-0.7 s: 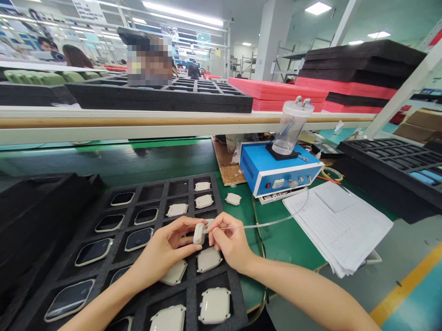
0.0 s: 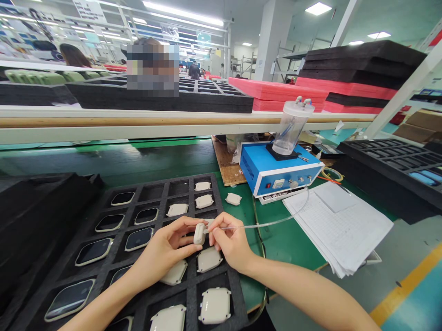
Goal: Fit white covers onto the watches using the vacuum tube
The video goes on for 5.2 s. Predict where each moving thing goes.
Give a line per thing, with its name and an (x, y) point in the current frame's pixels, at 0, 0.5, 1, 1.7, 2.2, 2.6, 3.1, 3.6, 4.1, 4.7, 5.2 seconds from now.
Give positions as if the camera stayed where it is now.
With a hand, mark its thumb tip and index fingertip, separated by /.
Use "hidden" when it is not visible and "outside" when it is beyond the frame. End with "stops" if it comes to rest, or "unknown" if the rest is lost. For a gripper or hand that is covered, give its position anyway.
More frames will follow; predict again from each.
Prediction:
clear vacuum tube: (276, 222) (276, 222) (276, 222) (276, 223) (276, 222) (276, 222) (277, 222) (277, 222) (277, 222) (276, 222) (285, 231)
white smartwatch body: (199, 234) (199, 234) (199, 234) (199, 234) (199, 234) (199, 235) (199, 234) (199, 234) (199, 234) (199, 234) (176, 208)
left hand: (202, 244)/(205, 226) (202, 245)/(205, 226) (201, 245)/(205, 226) (203, 245)/(205, 225) (202, 246)/(205, 226) (202, 245)/(206, 226) (202, 245)/(206, 226) (202, 244)/(205, 226) (202, 244)/(205, 226) (202, 245)/(206, 226) (176, 213)/(181, 199)
right hand: (212, 231)/(212, 233) (212, 231)/(212, 233) (213, 231)/(212, 233) (213, 231)/(212, 233) (213, 232)/(212, 234) (213, 231)/(212, 233) (213, 231)/(213, 233) (212, 232)/(213, 233) (212, 231)/(212, 233) (212, 232)/(213, 233) (221, 224)/(221, 228)

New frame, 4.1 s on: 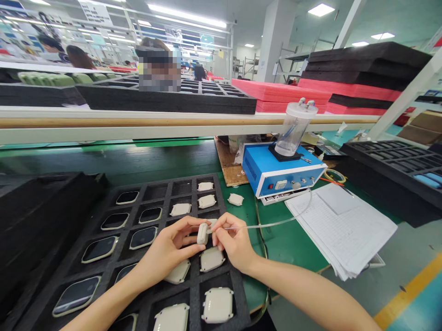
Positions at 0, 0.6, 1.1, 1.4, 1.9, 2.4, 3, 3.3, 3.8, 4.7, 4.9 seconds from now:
clear vacuum tube: (280, 222) (279, 222) (288, 232) (285, 228) (287, 225) (287, 224) (283, 229) (277, 228) (274, 228) (280, 225) (280, 224)
white smartwatch body: (202, 234) (202, 234) (181, 208) (163, 182) (182, 190) stops
white smartwatch body: (150, 214) (150, 214) (150, 214) (150, 214) (150, 214) (155, 213) (203, 230) (204, 232) stops
left hand: (205, 244)/(209, 225) (205, 245)/(209, 226) (181, 212)/(185, 199) (167, 178)/(169, 177) (182, 188)/(182, 182) (165, 207)/(166, 201) (207, 241)/(210, 216) (207, 246)/(212, 221) (209, 246)/(213, 221) stops
right hand: (215, 231)/(216, 233) (215, 231)/(216, 233) (224, 224)/(224, 228) (220, 228)/(221, 232) (218, 230)/(219, 233) (217, 231)/(218, 234) (220, 230)/(219, 236) (220, 230)/(218, 235) stops

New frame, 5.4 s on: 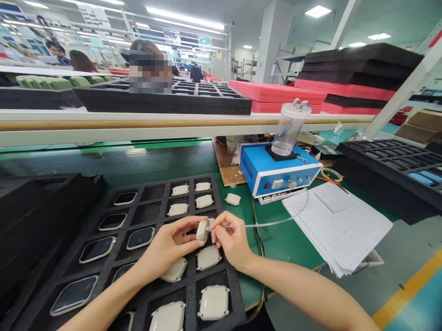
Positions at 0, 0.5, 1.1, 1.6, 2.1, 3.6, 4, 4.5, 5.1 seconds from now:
white smartwatch body: (202, 231) (202, 231) (202, 231) (202, 232) (202, 231) (202, 232) (201, 231) (178, 207) (154, 196)
left hand: (204, 242)/(209, 221) (204, 242)/(209, 220) (205, 242)/(209, 220) (204, 241)/(209, 221) (204, 242)/(209, 222) (205, 243)/(209, 221) (204, 243)/(210, 219) (175, 208)/(178, 194) (161, 189)/(163, 186)

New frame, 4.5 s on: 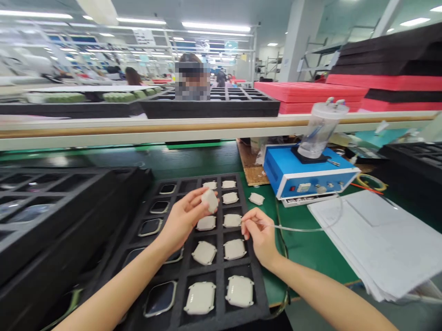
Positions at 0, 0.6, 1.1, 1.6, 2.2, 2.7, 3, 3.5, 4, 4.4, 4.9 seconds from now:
clear vacuum tube: (309, 231) (308, 228) (313, 229) (309, 226) (296, 226) (296, 225) (297, 224) (295, 225) (288, 224) stops
white smartwatch body: (210, 200) (188, 189) stops
white smartwatch body: (178, 224) (178, 224) (180, 224) (198, 199) (221, 217) (219, 232) (219, 230) (222, 226) stops
left hand: (208, 201)/(209, 189) (193, 184)/(195, 181) (177, 232)/(189, 223) (201, 210)/(204, 191) (222, 215)/(227, 203) (223, 239)/(232, 227) (214, 236)/(230, 223) (224, 239)/(227, 218) stops
right hand: (244, 222)/(244, 224) (240, 224)/(241, 228) (242, 224)/(242, 226) (241, 223)/(240, 226) (240, 222)/(239, 226) (239, 223)/(238, 227) (239, 224)/(238, 227) (237, 226)/(235, 229) stops

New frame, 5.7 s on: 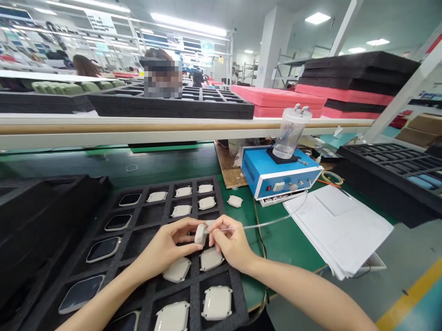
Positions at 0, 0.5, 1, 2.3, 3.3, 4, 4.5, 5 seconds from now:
clear vacuum tube: (276, 221) (276, 221) (276, 221) (269, 223) (271, 222) (274, 221) (279, 259) (280, 250)
white smartwatch body: (200, 234) (201, 235) (201, 235) (201, 235) (200, 236) (201, 235) (190, 222) (197, 233)
left hand: (204, 246)/(209, 226) (204, 245)/(210, 226) (203, 247)/(209, 227) (203, 250)/(208, 226) (204, 247)/(208, 226) (204, 247)/(209, 226) (190, 221)/(200, 211) (200, 236)/(201, 227)
right hand: (212, 232)/(212, 235) (212, 232)/(212, 234) (213, 233)/(212, 235) (215, 231)/(213, 236) (213, 233)/(212, 235) (212, 232)/(212, 235) (216, 241)/(212, 232) (208, 230)/(205, 232)

